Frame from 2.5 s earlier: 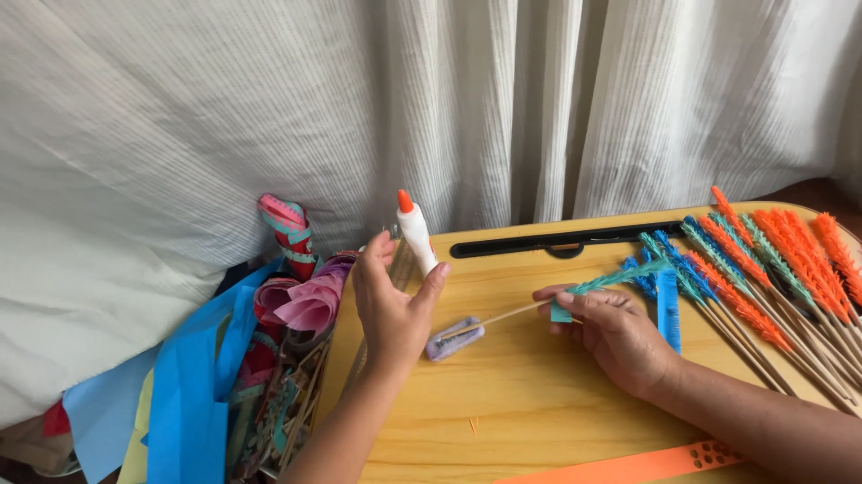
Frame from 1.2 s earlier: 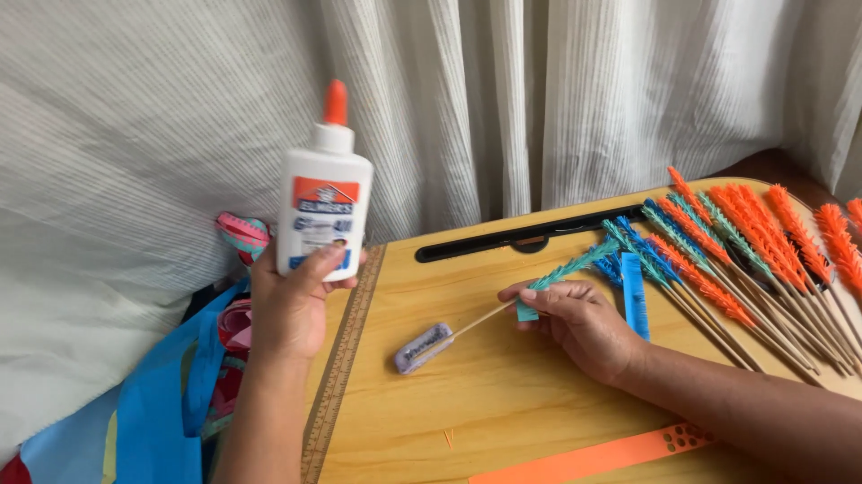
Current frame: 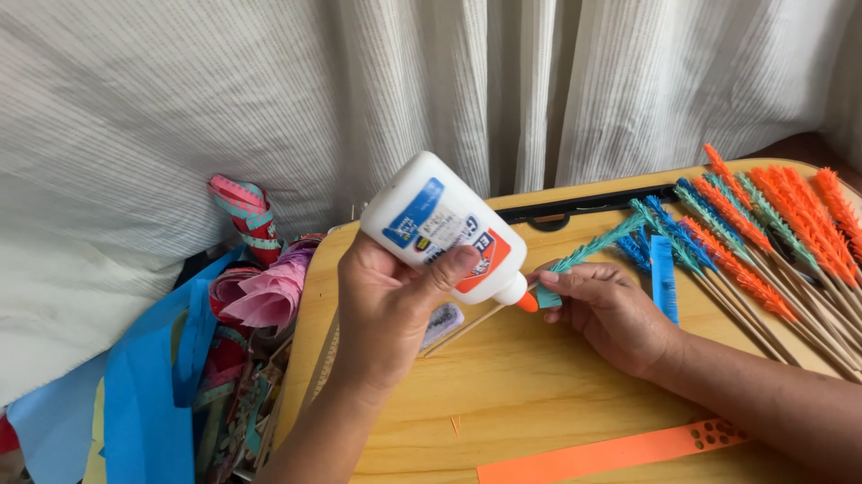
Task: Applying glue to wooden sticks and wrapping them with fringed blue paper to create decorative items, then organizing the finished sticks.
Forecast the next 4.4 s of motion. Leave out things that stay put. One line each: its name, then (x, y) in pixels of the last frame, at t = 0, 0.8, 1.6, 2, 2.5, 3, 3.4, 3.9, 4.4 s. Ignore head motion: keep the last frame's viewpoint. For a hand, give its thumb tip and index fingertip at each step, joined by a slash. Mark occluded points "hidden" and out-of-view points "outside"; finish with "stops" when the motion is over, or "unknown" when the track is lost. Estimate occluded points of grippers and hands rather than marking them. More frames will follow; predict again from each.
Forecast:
white glue bottle with orange tip: (447, 231) (460, 239) (466, 241) (467, 241) (416, 225) (371, 210) (410, 214) (403, 218) (406, 229)
left hand: (472, 252)/(454, 236) (486, 262)/(472, 243) (494, 264)/(472, 247) (496, 266)/(467, 245) (416, 224)/(403, 204) (402, 212)/(413, 206) (388, 226)/(421, 225) (415, 248)/(427, 236) (505, 302)/(501, 281)
right hand: (544, 278)/(542, 292) (543, 285)/(552, 302) (538, 287)/(555, 307) (538, 286)/(553, 306) (538, 286)/(565, 308) (535, 290)/(551, 318) stops

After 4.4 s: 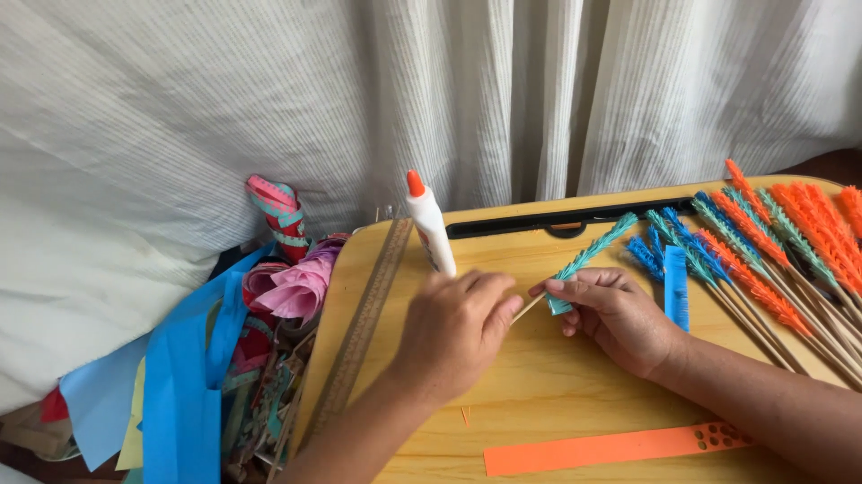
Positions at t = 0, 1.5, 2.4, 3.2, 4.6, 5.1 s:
wooden stick with teal paper fringe: (554, 285) (560, 297) (554, 298) (559, 316) stops
left hand: (519, 301)/(517, 282) (524, 325)/(543, 332) (524, 324)/(543, 334) (536, 344)/(538, 346) (538, 343)/(538, 352) (529, 331)/(548, 343)
right hand: (545, 286)/(566, 315) (553, 315)/(559, 311) (558, 313)/(562, 303) (554, 331)/(570, 328) (554, 328)/(562, 325) (554, 324)/(559, 322)

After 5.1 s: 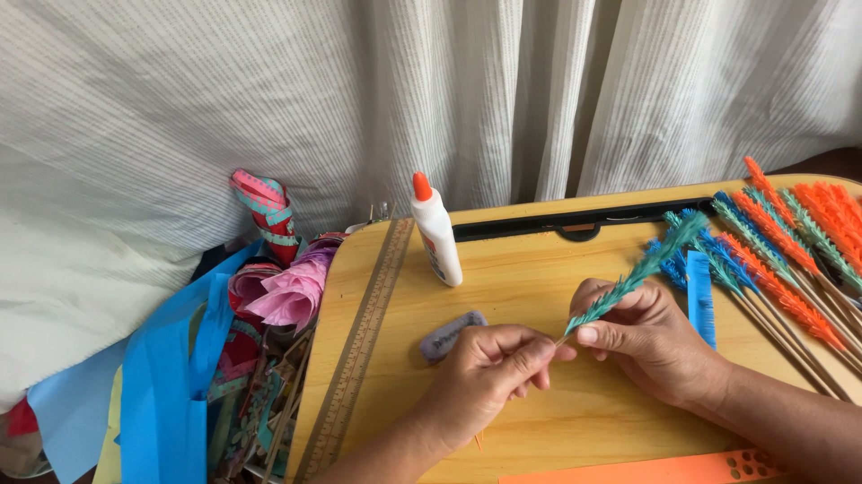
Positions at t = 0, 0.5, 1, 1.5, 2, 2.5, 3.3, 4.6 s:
wooden stick with teal paper fringe: (576, 324) (581, 325) (578, 323) (577, 314) (576, 310) (580, 308) (582, 308) (573, 304)
left hand: (549, 345)/(568, 357) (557, 355)/(567, 364) (554, 354)/(561, 352) (558, 350)/(555, 359) (555, 355)/(575, 350) (561, 358)/(574, 343) (568, 357)/(578, 347) (576, 366)/(579, 369)
right hand: (576, 337)/(581, 335) (577, 340)/(582, 329) (576, 337)/(576, 331) (576, 328)/(581, 328) (579, 322)/(583, 314) (579, 321)/(583, 319) (583, 321)/(573, 322) (585, 309)/(564, 317)

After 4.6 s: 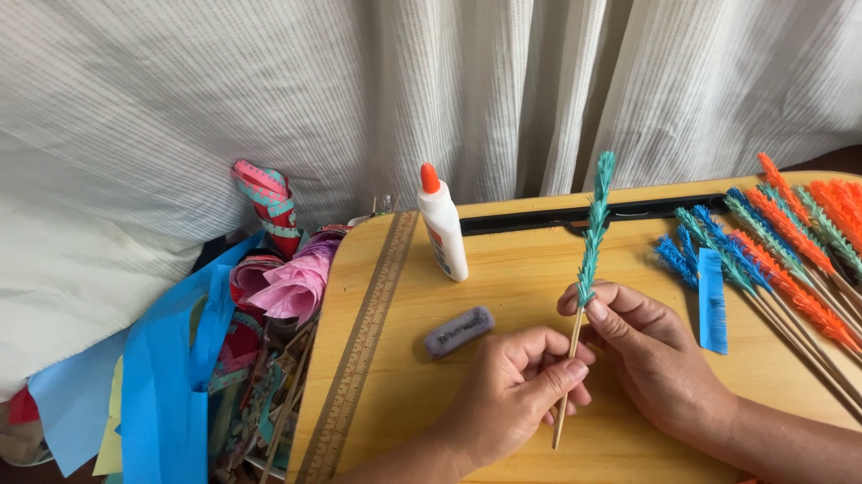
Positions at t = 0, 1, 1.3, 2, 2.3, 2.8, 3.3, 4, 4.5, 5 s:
wooden stick with teal paper fringe: (582, 301) (580, 298) (587, 300) (595, 279) (608, 259) outside outside (854, 292) (858, 284) outside
wooden stick with teal paper fringe: (750, 290) (750, 290) (750, 290) (750, 290) (750, 290) (750, 290) (750, 290) (750, 290) (744, 314) (744, 332)
left hand: (584, 365)/(587, 368) (572, 355)/(572, 360) (574, 352)/(577, 352) (603, 373)/(586, 339) (569, 342)/(568, 320) (563, 341)/(565, 321) (565, 341)/(564, 327) (723, 352)/(711, 363) (741, 346)/(731, 352) (773, 371)/(718, 365)
right hand: (594, 307)/(572, 314) (589, 327)/(586, 306) (590, 332)/(592, 309) (595, 310)/(595, 296) (601, 291)/(608, 284) (852, 125)/outside outside outside/(852, 303) outside/(858, 293) outside

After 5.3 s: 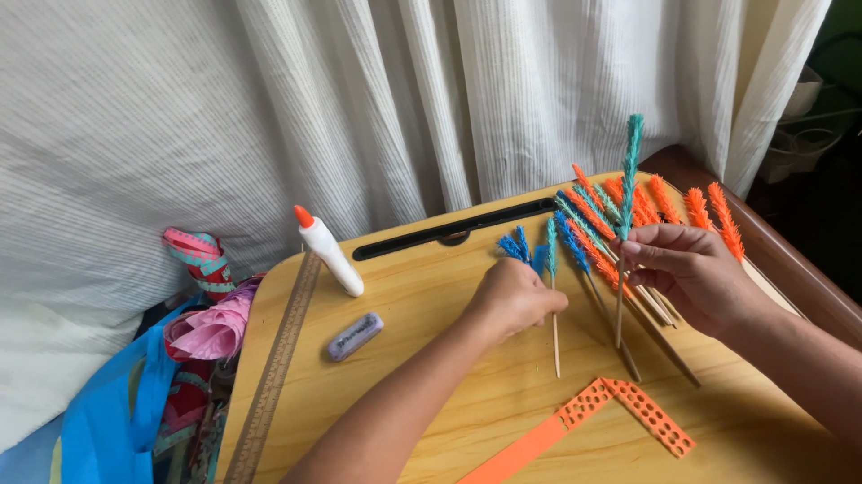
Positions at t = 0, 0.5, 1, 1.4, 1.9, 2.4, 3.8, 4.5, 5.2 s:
wooden stick with teal paper fringe: (625, 235) (584, 225) (577, 238) (580, 234) (582, 231) (582, 232) (613, 211) (592, 248) (601, 271)
wooden stick with teal paper fringe: (554, 289) (527, 230) (552, 245) (558, 245) (565, 248) (566, 248) (538, 228) (565, 263) (565, 263)
left hand: (558, 306)/(538, 321) (531, 275)/(525, 286) (552, 273)/(548, 273) (552, 276)/(548, 279) (553, 278)/(552, 278) (555, 277)/(551, 277) (544, 267)/(540, 273) (582, 308)/(584, 329) (578, 362)/(576, 363)
right hand: (632, 249)/(628, 246) (589, 247)/(586, 243) (574, 258)/(571, 262) (578, 262)/(572, 258) (579, 261)/(574, 258) (579, 261)/(577, 254) (610, 239)/(609, 234) (597, 265)/(595, 261) (607, 295)/(601, 292)

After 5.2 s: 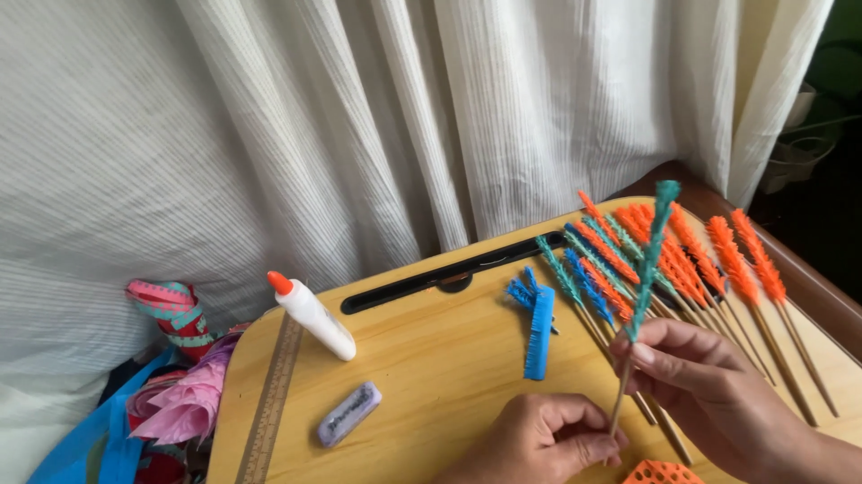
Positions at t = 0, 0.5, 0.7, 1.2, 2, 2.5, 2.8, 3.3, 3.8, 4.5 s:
wooden stick with teal paper fringe: (634, 329) (649, 323) (638, 324) (615, 314) (619, 313) (607, 304) (595, 303) (547, 295) (554, 304) (578, 299)
left hand: (621, 449)/(618, 448) (623, 437)/(614, 450) (615, 436)/(616, 443) (593, 410)/(612, 419) (597, 413)/(607, 422) (604, 414)/(604, 418) (604, 412)/(599, 418) (583, 394)/(575, 379) (601, 407)/(586, 382) (549, 370)/(543, 325)
right hand: (641, 355)/(633, 352) (664, 351)/(648, 340) (652, 350)/(638, 341) (626, 350)/(617, 329) (636, 311)/(611, 334) (627, 313)/(611, 327) (634, 305)/(664, 357) (712, 286)/(716, 287) (581, 375)/(567, 360) (591, 364)/(584, 356)

